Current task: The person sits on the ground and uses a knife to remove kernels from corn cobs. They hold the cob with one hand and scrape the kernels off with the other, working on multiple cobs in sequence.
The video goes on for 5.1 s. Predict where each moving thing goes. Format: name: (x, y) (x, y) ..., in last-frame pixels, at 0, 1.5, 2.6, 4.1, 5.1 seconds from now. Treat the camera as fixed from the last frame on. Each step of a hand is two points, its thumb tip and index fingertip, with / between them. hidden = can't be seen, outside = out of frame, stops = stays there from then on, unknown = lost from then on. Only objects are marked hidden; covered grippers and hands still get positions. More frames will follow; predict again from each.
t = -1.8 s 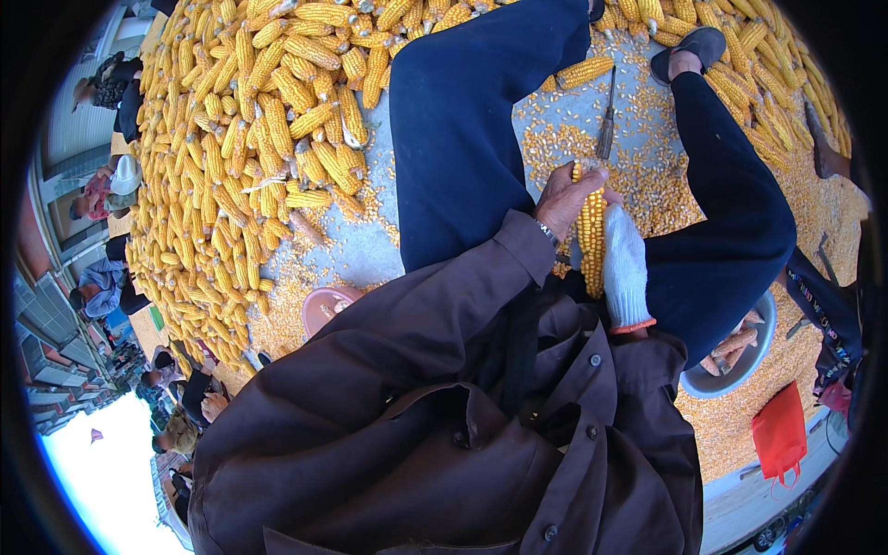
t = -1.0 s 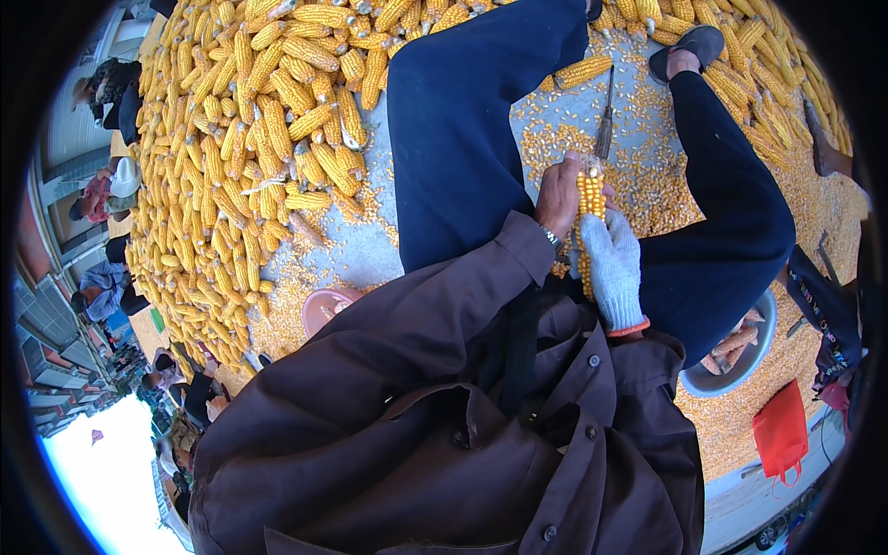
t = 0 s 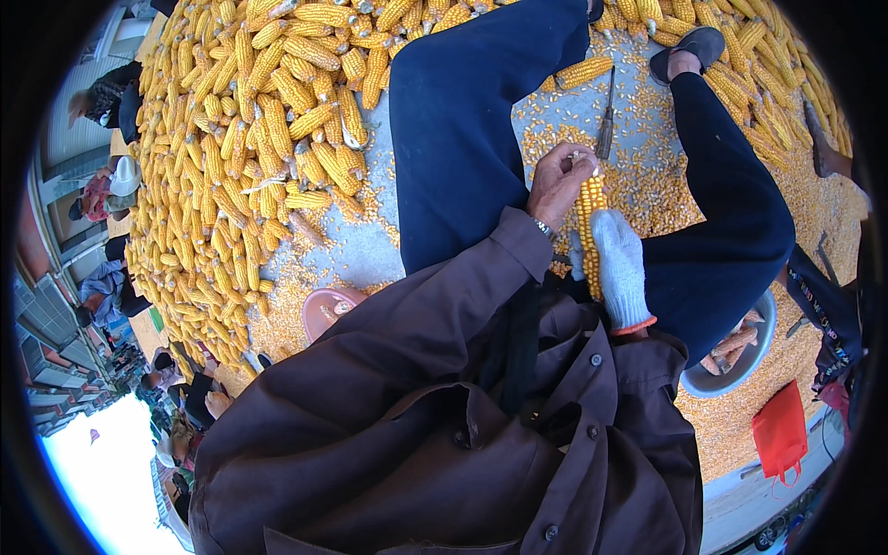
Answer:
partly shelled yellow corn cob: (592, 233) (587, 225) (597, 198) (601, 259) (608, 260)
left hand: (590, 158)/(592, 154) (587, 169)/(582, 167) (574, 142)/(576, 140) (608, 207)/(618, 235) (609, 224)/(615, 246)
right hand: (597, 213)/(586, 221) (598, 235)/(611, 217) (630, 234)/(610, 248) (647, 184)/(626, 185) (672, 190)/(644, 189)

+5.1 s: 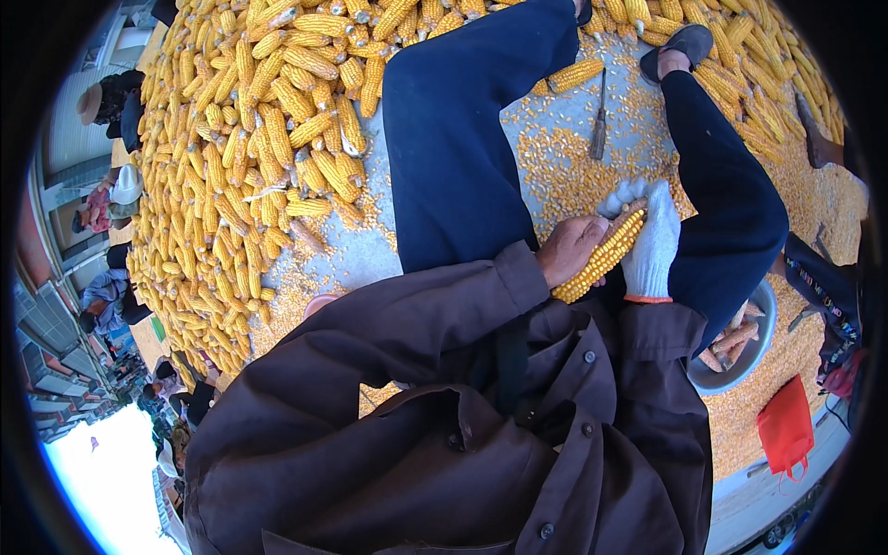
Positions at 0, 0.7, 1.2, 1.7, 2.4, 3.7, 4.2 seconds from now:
partly shelled yellow corn cob: (604, 255) (611, 252) (614, 251) (620, 251) stops
left hand: (602, 219)/(610, 242) (604, 227)/(610, 246) (603, 227)/(598, 246) (603, 243)/(599, 250) (603, 238)/(602, 252) (603, 246)/(599, 263) (603, 247)/(608, 248)
right hand: (664, 184)/(637, 184) (675, 186)/(648, 185) (679, 188)/(652, 183) (688, 189)/(661, 194) stops

